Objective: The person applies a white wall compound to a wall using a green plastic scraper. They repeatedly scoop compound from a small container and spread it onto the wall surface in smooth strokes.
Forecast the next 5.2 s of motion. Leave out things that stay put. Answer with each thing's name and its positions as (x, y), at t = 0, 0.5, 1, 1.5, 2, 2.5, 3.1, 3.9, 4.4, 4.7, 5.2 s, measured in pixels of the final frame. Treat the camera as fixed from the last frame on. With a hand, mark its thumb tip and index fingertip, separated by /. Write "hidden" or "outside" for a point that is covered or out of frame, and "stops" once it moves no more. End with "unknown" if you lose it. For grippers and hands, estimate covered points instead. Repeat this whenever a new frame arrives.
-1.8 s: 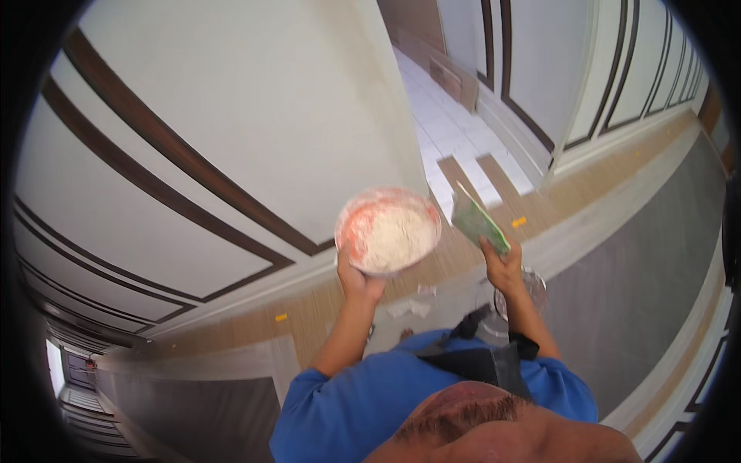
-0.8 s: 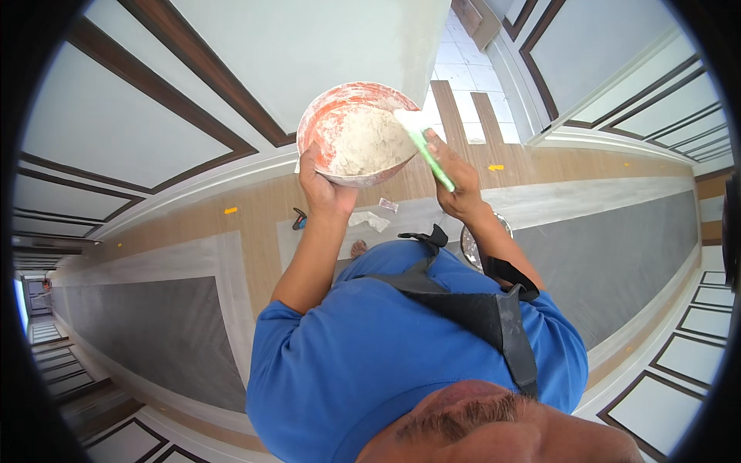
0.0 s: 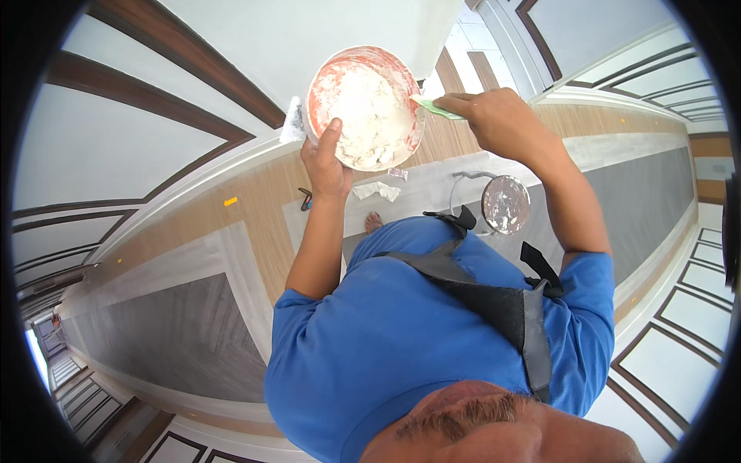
red plastic bowl of white compound: (365, 109) (359, 110) (355, 116) (350, 119) (338, 124) (319, 116) (284, 138) (276, 142) stops
green plastic scraper: (435, 108) (419, 127) (401, 132) (396, 145) (432, 120) (469, 101) (415, 105) (417, 85) (419, 100) (421, 97) (422, 75)
metal putty knife: (293, 120) (302, 115) (304, 119) (296, 125) (280, 138) hidden hidden hidden hidden hidden hidden
left hand: (336, 122)/(334, 102) (348, 115)/(340, 103) (354, 125)/(346, 112) (339, 123)/(335, 114) (299, 133)/(308, 118) (291, 130)/(290, 112) (262, 150)/(268, 134) (259, 148)/(260, 139) (254, 152)/(260, 140) (254, 156)/(257, 147) (261, 151)/(256, 144)
right hand: (478, 113)/(444, 101) (432, 122)/(418, 123) (413, 127)/(401, 123) (415, 138)/(400, 136) (439, 112)/(425, 103) (478, 103)/(473, 97) (420, 105)/(418, 105) (416, 83)/(419, 81) (424, 101)/(423, 101) (425, 95)/(423, 96) (419, 80)/(417, 79)

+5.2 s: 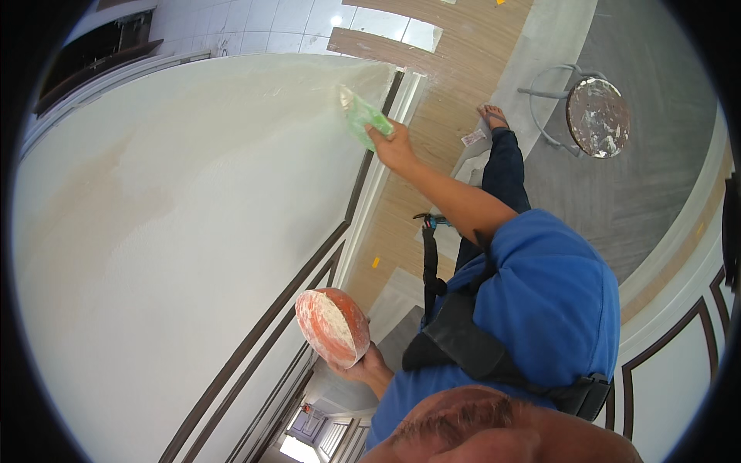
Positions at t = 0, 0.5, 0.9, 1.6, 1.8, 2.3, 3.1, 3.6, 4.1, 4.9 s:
green plastic scraper: (364, 116) (403, 94) (392, 93) (403, 101) (403, 95) (405, 93) (370, 116) (360, 92) (396, 92) (366, 81)
right hand: (367, 128)/(365, 123) (404, 91)/(404, 88) (391, 91)/(389, 86) (403, 98)/(404, 95) (404, 90)/(405, 88) (404, 89)/(404, 86) (371, 129)/(368, 111) (354, 118)/(352, 87) (395, 87)/(396, 82) (366, 99)/(367, 72)

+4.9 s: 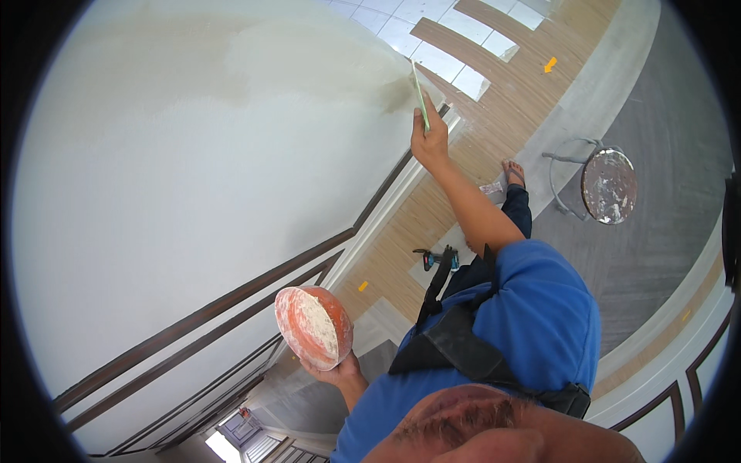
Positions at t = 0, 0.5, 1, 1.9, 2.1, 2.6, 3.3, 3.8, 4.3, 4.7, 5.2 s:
green plastic scraper: (420, 96) (413, 155) (418, 97) (375, 144) (431, 132) (374, 90) (371, 138) (392, 80) (349, 62) (342, 109) (371, 55)
right hand: (415, 112)/(423, 89) (407, 165)/(411, 140) (417, 93)/(419, 86) (381, 172)/(373, 141) (424, 126)/(430, 111) (366, 96)/(363, 80) (379, 158)/(366, 128) (393, 71)/(393, 56) (350, 94)/(339, 58) (355, 137)/(332, 106) (365, 45)/(361, 25)

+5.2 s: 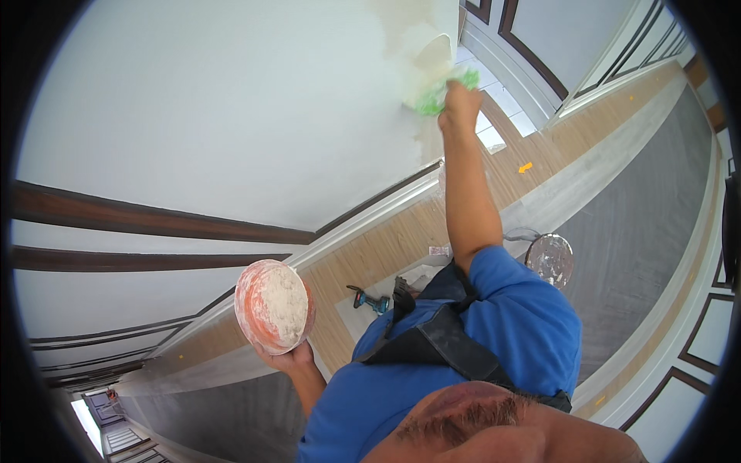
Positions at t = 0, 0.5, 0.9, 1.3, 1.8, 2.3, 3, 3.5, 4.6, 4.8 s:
green plastic scraper: (443, 91) (434, 41) (401, 133) (444, 65) outside outside (426, 142) outside (438, 61) (426, 136)
right hand: (446, 83)/(449, 69) (424, 71)/(439, 31) (400, 159)/(405, 129) (447, 59)/(447, 42) (426, 16)/outside outside (436, 156)/(429, 134) outside (450, 87)/(430, 57) (444, 154)/(428, 130)

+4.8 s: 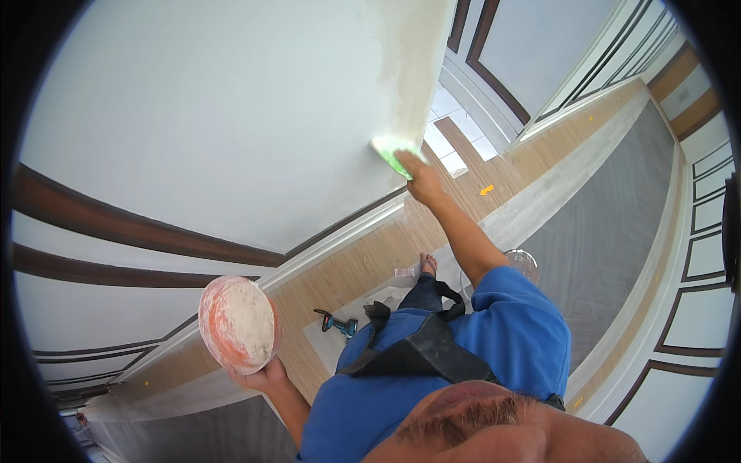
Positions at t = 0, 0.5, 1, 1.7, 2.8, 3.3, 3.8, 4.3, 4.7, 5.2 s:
red plastic bowl of white compound: (239, 324) (275, 278) (274, 277) (270, 281) (267, 296) (265, 307) stops
green plastic scraper: (396, 155) (372, 182) (338, 260) (328, 271) outside outside (397, 4) (412, 14) (446, 7) outside
metal putty knife: hidden (240, 326) (232, 315) (232, 311) (229, 335) (233, 347) (233, 340) (232, 348) (229, 342) (238, 346)
left hand: (223, 358)/(223, 330) (245, 316)/(246, 285) (256, 309)/(252, 284) (265, 296)/(257, 283) (239, 327)/(241, 304) (242, 340)/(242, 318) (241, 336)/(242, 310) (239, 342)/(242, 318) (236, 339)/(237, 313) (244, 338)/(245, 316)
right hand: (413, 173)/(399, 149) (385, 187)/(383, 172) (360, 256)/(330, 257) (333, 272)/(328, 272) outside (365, 17)/outside unknown

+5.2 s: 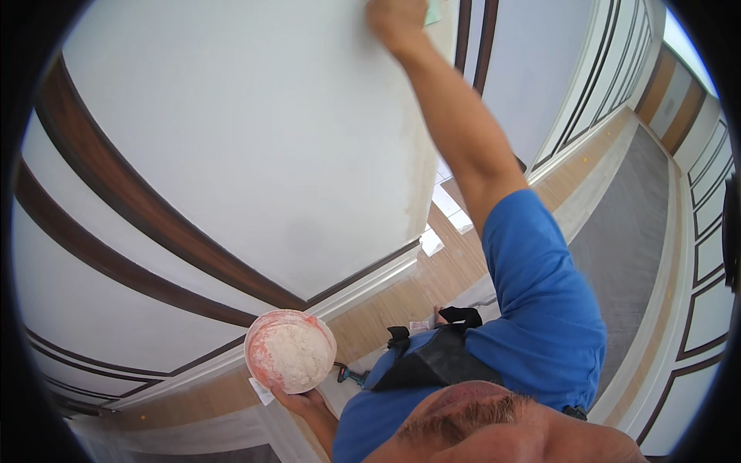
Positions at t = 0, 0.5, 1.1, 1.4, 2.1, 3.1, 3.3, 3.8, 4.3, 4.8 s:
green plastic scraper: (431, 12) (436, 18) (442, 27) (418, 141) hidden outside (453, 32) (449, 76) hidden hidden
right hand: outside outside (473, 52)/(447, 26) (437, 163)/(416, 138) outside outside (473, 65)/(452, 30) (454, 96)/(450, 81) unknown

